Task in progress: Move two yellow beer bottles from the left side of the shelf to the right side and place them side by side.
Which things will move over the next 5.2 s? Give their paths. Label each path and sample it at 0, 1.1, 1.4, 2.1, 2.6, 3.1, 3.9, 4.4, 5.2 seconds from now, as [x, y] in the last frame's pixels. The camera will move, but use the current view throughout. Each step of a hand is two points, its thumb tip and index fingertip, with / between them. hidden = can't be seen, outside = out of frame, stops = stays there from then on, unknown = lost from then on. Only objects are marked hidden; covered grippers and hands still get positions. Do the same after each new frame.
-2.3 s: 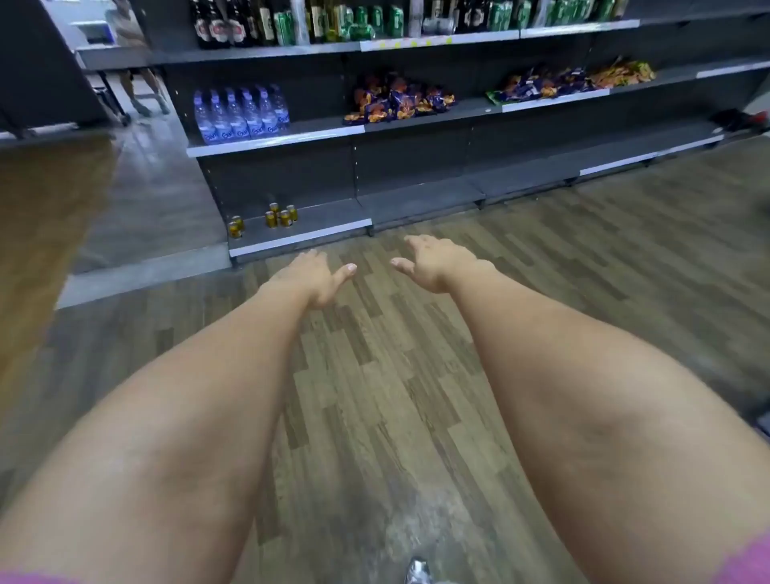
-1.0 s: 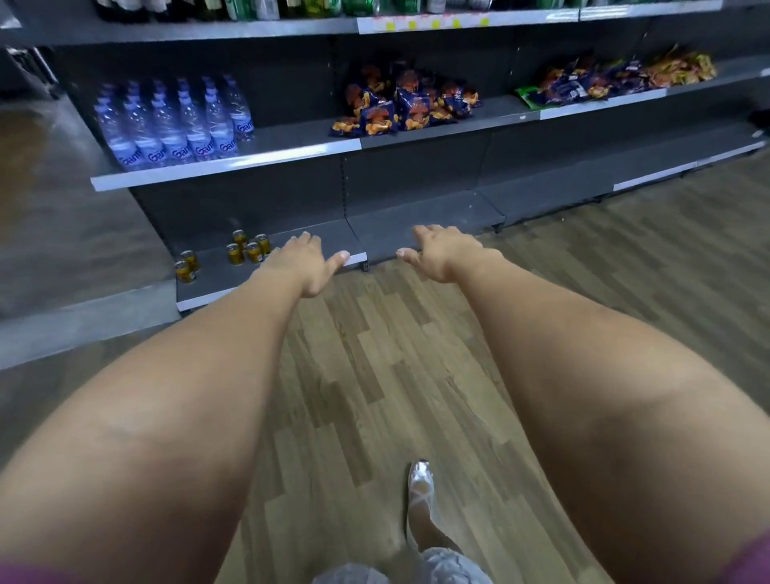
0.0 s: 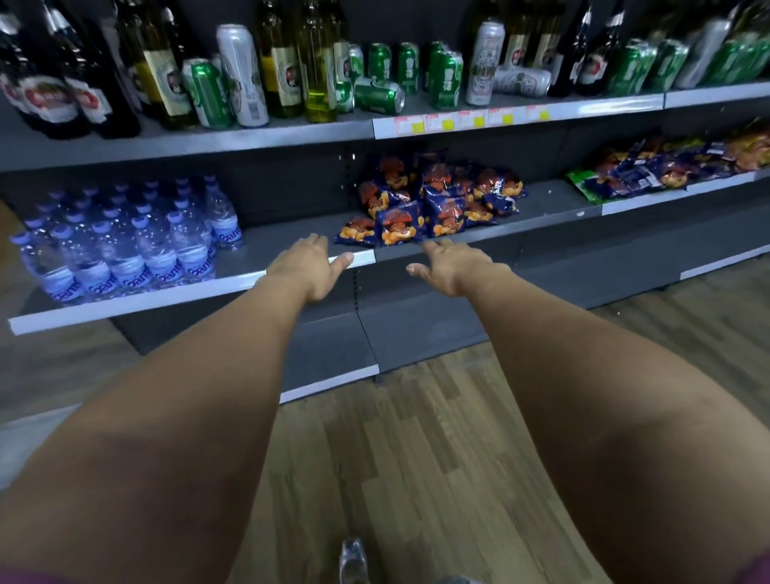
yellow beer bottle with gold foil neck: [280, 66] [280, 66] [280, 66] [272, 45] [289, 50] [308, 17] [609, 97] [720, 80] [715, 30]
yellow beer bottle with gold foil neck: [316, 66] [316, 66] [316, 66] [323, 61] [340, 53] [397, 26] [719, 100] outside outside
left hand: [348, 253]/[320, 238] [315, 95]/[296, 75] [309, 103]/[291, 73] [287, 41]/[248, 35] [313, 49]/[270, 40] [338, 23]/[285, 11] [643, 98]/[595, 91] [757, 81]/[705, 74] [741, 34]/[702, 31]
right hand: [407, 263]/[425, 241] [349, 75]/[366, 48] [306, 63]/[336, 25] [306, 61]/[333, 43] [322, 59]/[350, 40] [374, 38]/[412, 22] [684, 109]/[741, 97] outside [766, 34]/outside

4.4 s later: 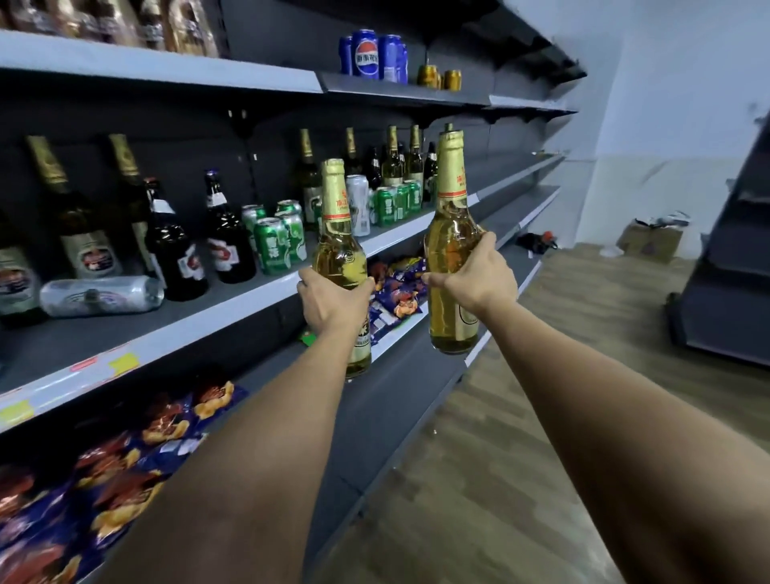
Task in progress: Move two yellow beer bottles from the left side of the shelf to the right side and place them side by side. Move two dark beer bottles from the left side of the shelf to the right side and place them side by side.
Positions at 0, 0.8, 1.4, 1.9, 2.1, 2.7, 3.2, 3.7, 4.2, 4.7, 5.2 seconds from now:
yellow beer bottle with gold foil neck: [342, 267] [350, 187] [348, 181] [351, 184] [353, 191] stops
yellow beer bottle with gold foil neck: [454, 247] [405, 177] [378, 178] [377, 182] [379, 188] stops
dark beer bottle with orange cap: [172, 244] [172, 244] [172, 244] [172, 244] [172, 244] [172, 244] [168, 240] [161, 244] [274, 221] [434, 208] [470, 178]
dark beer bottle with blue cap: [226, 231] [226, 231] [226, 231] [226, 231] [226, 231] [226, 231] [223, 227] [220, 228] [336, 212] [484, 202] [508, 176]
left hand: [370, 276]/[312, 272] [369, 191]/[333, 191] [365, 189]/[335, 189] [366, 193]/[335, 187] [369, 189]/[334, 186] [257, 207]/[233, 209] [203, 239]/[129, 230] [197, 243]/[139, 243] [302, 227]/[255, 222] [452, 211]/[419, 203] [483, 181]/[460, 176]
right hand: [422, 273]/[472, 250] [390, 190]/[415, 179] [371, 194]/[384, 179] [371, 195]/[388, 171] [377, 179]/[394, 164] [284, 188]/[282, 180] [203, 230]/[230, 194] [212, 242]/[227, 211] [323, 221]/[334, 191] [473, 207]/[485, 190] [499, 181]/[513, 168]

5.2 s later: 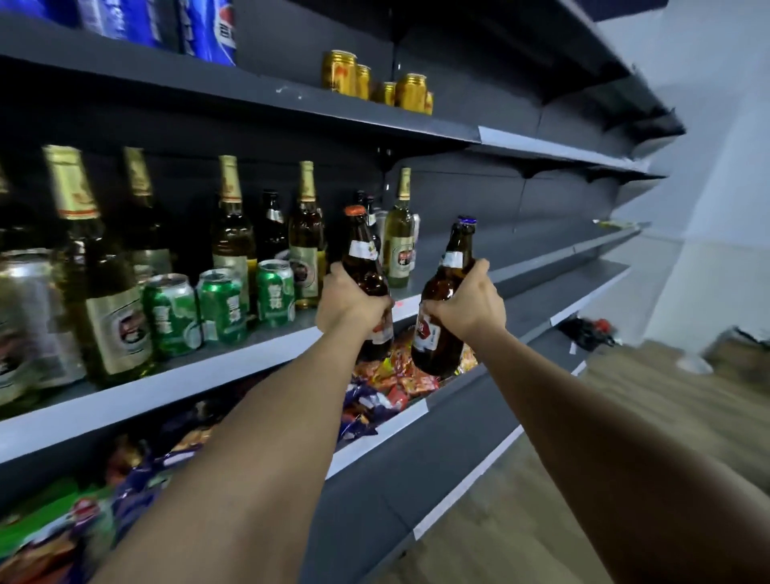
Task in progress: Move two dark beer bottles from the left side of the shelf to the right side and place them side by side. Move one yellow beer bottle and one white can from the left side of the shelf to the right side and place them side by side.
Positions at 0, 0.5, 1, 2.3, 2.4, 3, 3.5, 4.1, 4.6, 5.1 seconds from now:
dark beer bottle with orange cap: [366, 283] [433, 247] [440, 239] [433, 245] [433, 245] [433, 245] [433, 245] [433, 245] hidden hidden
dark beer bottle with blue cap: [445, 296] [485, 245] [482, 235] [463, 237] [463, 237] [463, 237] [463, 237] hidden hidden hidden
yellow beer bottle with gold foil neck: [399, 231] [399, 231] [399, 231] [399, 231] [399, 226] [394, 226] [422, 224] [375, 259] [0, 385] outside
left hand: [389, 294]/[346, 275] [457, 256]/[422, 241] [464, 243]/[435, 233] [387, 236]/[374, 223] [381, 238]/[367, 223] [376, 240]/[345, 237] [399, 246]/[372, 232] [345, 332]/[312, 314] outside unknown
right hand: [420, 303]/[461, 280] [470, 252]/[496, 235] [472, 241]/[486, 225] [393, 224]/[410, 201] [387, 229]/[410, 204] [386, 234]/[401, 218] [414, 233]/[427, 218] [371, 272]/[373, 235] outside/[30, 312] unknown

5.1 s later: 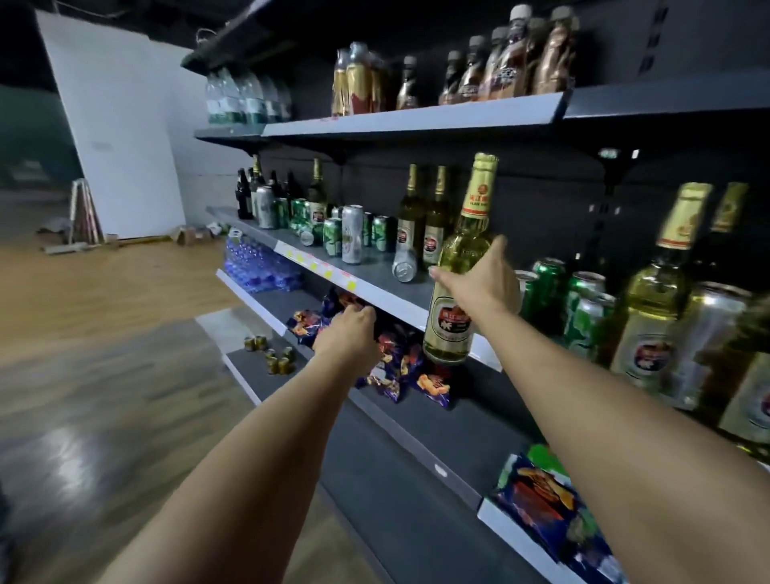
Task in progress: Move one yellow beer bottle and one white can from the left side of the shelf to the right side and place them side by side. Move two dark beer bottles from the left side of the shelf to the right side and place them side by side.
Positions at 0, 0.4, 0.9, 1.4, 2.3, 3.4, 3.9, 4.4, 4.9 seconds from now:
yellow beer bottle with gold foil neck: [462, 263] [440, 228] [452, 226] [458, 227] [396, 228] stops
tall white beer can: [404, 264] [404, 264] [404, 264] [406, 265] [390, 234] stops
tall white beer can: [353, 234] [353, 234] [353, 234] [353, 234] [353, 234] [365, 231] stops
left hand: [362, 340]/[370, 322] [363, 283]/[367, 271] [395, 262]/[401, 249] [402, 271]/[420, 252] [368, 207]/[353, 186] [378, 221]/[374, 207] [317, 198]/[313, 193] [243, 210]/[240, 205] [208, 220]/[209, 212]
right hand: [430, 265]/[495, 238] [417, 232]/[465, 216] [450, 231]/[493, 226] [463, 234]/[508, 230] [378, 235]/[401, 231] [385, 212]/[400, 202] [326, 189]/[336, 182] [257, 194]/[266, 189] [220, 197]/[232, 189]

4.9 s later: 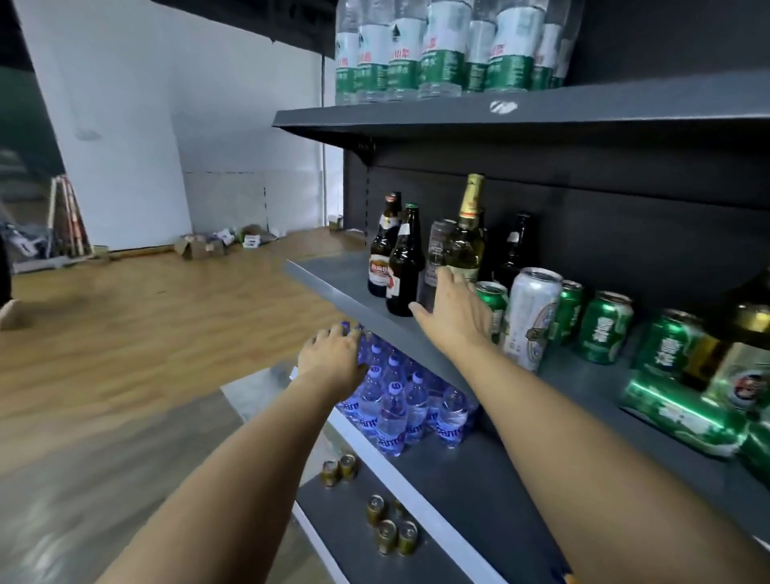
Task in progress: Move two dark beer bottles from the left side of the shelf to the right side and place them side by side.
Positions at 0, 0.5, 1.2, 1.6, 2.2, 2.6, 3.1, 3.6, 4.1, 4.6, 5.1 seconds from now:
dark beer bottle with orange cap: [385, 247] [385, 247] [392, 248] [380, 229] outside hidden hidden hidden hidden hidden hidden
dark beer bottle with green cap: [405, 263] [405, 263] [407, 259] [396, 239] outside hidden hidden hidden hidden hidden hidden
left hand: [370, 360]/[360, 328] [365, 293]/[360, 271] [404, 255]/[387, 235] [391, 239]/[372, 218] outside/[551, 550] unknown
right hand: [415, 299]/[442, 273] [384, 259]/[432, 229] [390, 264]/[431, 255] [376, 253]/[420, 236] outside unknown

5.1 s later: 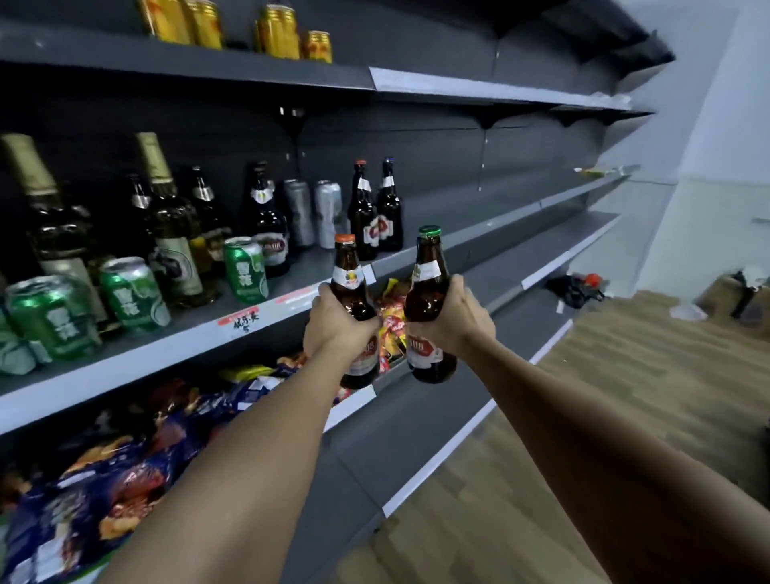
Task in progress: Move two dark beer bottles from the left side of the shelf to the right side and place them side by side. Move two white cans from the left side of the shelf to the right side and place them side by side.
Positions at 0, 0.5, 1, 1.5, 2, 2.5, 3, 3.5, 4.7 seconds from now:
dark beer bottle with orange cap: [363, 212] [363, 212] [363, 212] [363, 212] [363, 212] [363, 212] [363, 212] [365, 215] [382, 205]
dark beer bottle with blue cap: [389, 207] [389, 207] [389, 207] [389, 207] [389, 207] [376, 201] [362, 195] [377, 162] [377, 162]
dark beer bottle with orange cap: [353, 311] [317, 218] [325, 218] [322, 219] [319, 218] [309, 217] [303, 210] [308, 200] [308, 200]
dark beer bottle with green cap: [430, 305] [397, 217] [426, 187] [403, 198] stops
left hand: [383, 315]/[340, 294] [340, 222]/[300, 207] [343, 220]/[306, 208] [338, 222]/[301, 209] [335, 221]/[297, 208] [323, 221]/[283, 204] [313, 220]/[278, 197] [331, 189]/[320, 166] [309, 210]/[293, 163]
right hand: [404, 324]/[442, 291] [379, 224]/[410, 206] [413, 194]/[436, 178] [399, 205]/[407, 193] [402, 166]/[403, 165] [369, 193]/[373, 175] [349, 188]/[356, 174] [350, 178]/[354, 157] [320, 191]/[325, 172]

